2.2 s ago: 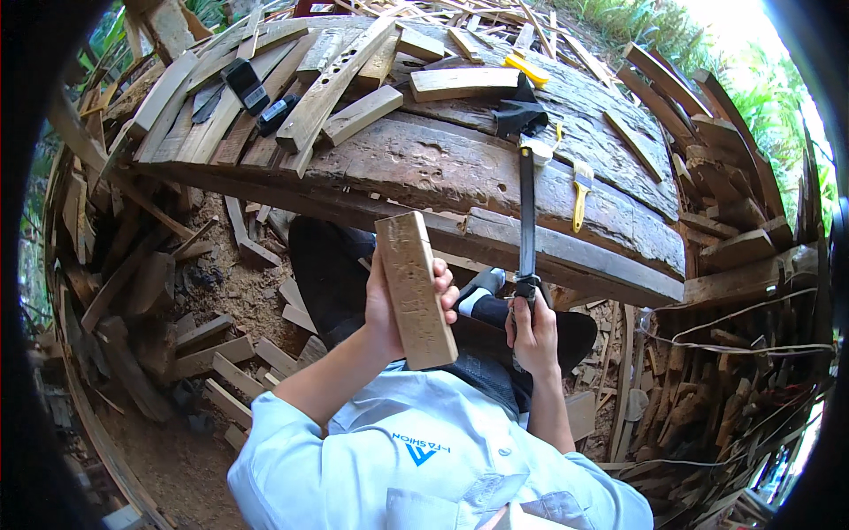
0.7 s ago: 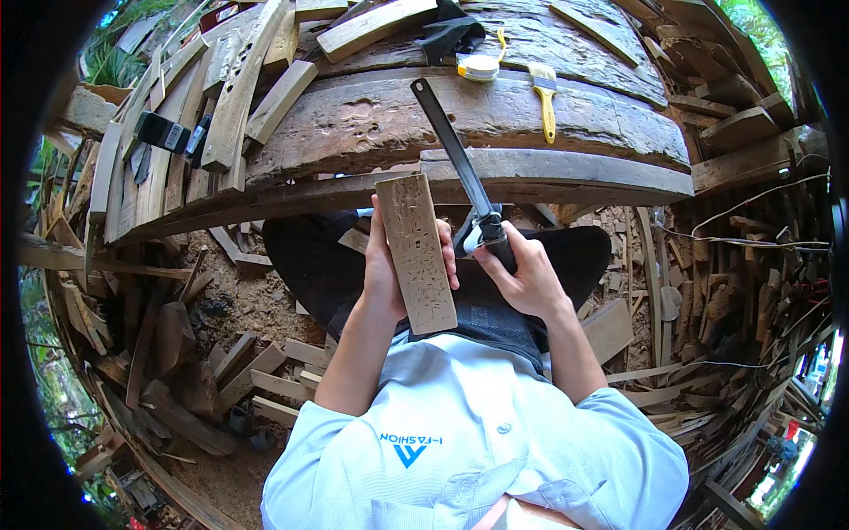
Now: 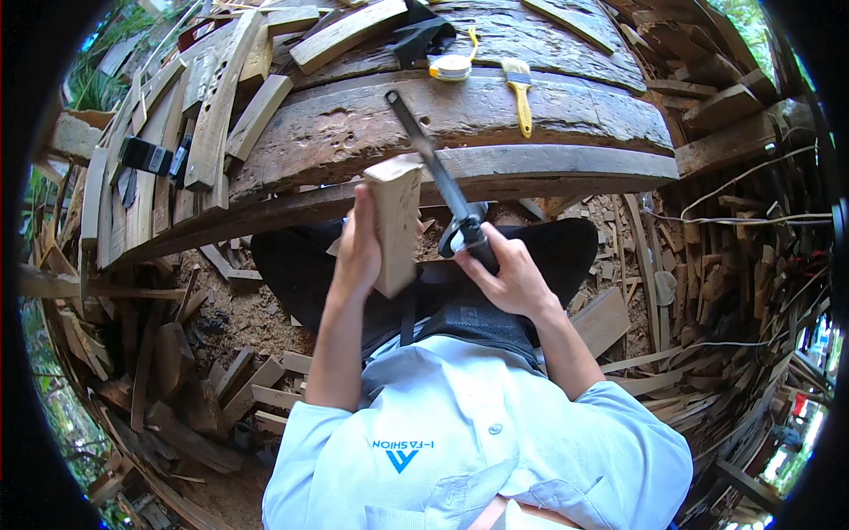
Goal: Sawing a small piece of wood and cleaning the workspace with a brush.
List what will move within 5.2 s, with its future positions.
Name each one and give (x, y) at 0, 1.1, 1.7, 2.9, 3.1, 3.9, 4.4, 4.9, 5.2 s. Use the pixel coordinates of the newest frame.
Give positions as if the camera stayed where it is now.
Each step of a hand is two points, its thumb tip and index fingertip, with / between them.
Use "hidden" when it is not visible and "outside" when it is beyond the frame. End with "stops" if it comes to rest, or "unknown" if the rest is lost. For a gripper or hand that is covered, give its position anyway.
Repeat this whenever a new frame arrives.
small pitted wooden block: (395, 223) (416, 156) (413, 144) (411, 138) (412, 135) (410, 133) (406, 135) stops
black hand saw: (444, 183) (471, 174) (461, 160) (469, 194) (449, 149) (454, 175) (456, 181) (462, 198) (444, 152)
left hand: (360, 188)/(413, 205) (410, 122)/(396, 119) (423, 124)/(406, 127) (436, 158)/(418, 117) (440, 160)/(418, 120) (432, 159)/(415, 119) (432, 158)/(413, 119) (430, 161)/(410, 122) (433, 167)/(408, 125)
right hand: (464, 257)/(471, 246) (498, 225)/(504, 217) (478, 203)/(489, 204) (488, 243)/(493, 235) (467, 198)/(473, 194) (472, 225)/(475, 218) (477, 231)/(483, 229) (481, 250)/(486, 244) (462, 199)/(464, 194)

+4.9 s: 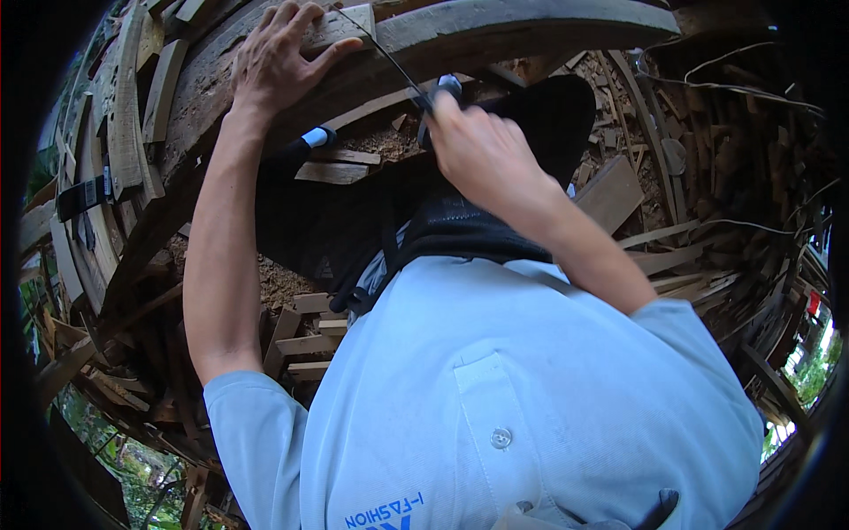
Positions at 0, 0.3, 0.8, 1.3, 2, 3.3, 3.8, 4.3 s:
small pitted wooden block: (318, 33) (319, 37) (307, 38) (306, 42) (301, 43) (298, 42) (282, 47) (320, 36)
black hand saw: (403, 76) (365, 32) (346, 31) (355, 46) (378, 62) (345, 36) (357, 58) (411, 66)
left hand: (355, 48)/(319, 17) (360, 52)/(317, 20) (346, 52)/(306, 24) (340, 51)/(305, 19) (343, 50)/(303, 21) (336, 49)/(301, 20) (318, 54)/(286, 28) (355, 46)/(315, 22)
right hand: (445, 130)/(450, 122) (404, 77)/(407, 70) (385, 77)/(392, 69) (399, 95)/(406, 84) (425, 119)/(431, 105) (382, 80)/(392, 79) (387, 94)/(397, 99) (424, 104)/(438, 107)

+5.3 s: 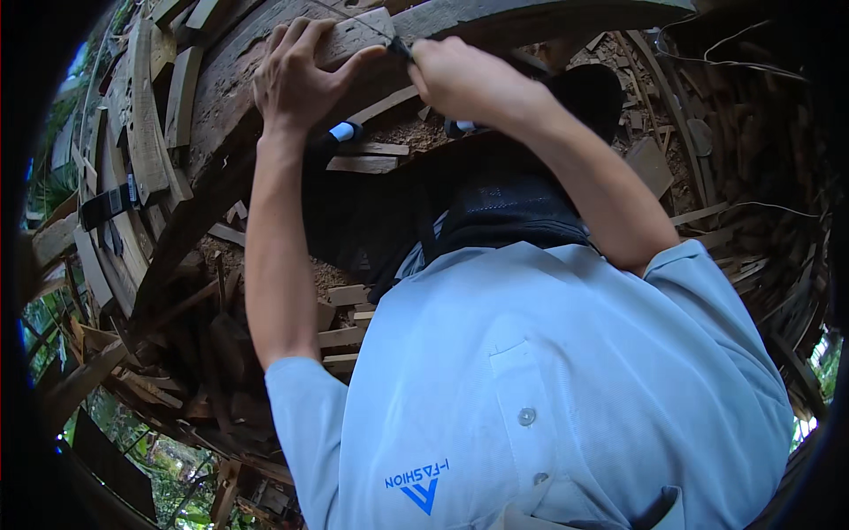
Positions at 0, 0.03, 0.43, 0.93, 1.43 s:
small pitted wooden block: (333, 46) (329, 47) (323, 41) (308, 41) (301, 44)
black hand saw: (383, 36) (385, 40) (385, 44) (420, 68) (441, 77)
left hand: (377, 54)/(331, 24) (372, 51)/(327, 22) (364, 48)/(317, 22) (350, 42)/(310, 19) (338, 42)/(293, 26)
right hand: (420, 76)/(435, 75) (432, 86)/(444, 85) (427, 84)/(434, 81) (459, 112)/(468, 114) (496, 132)/(504, 135)

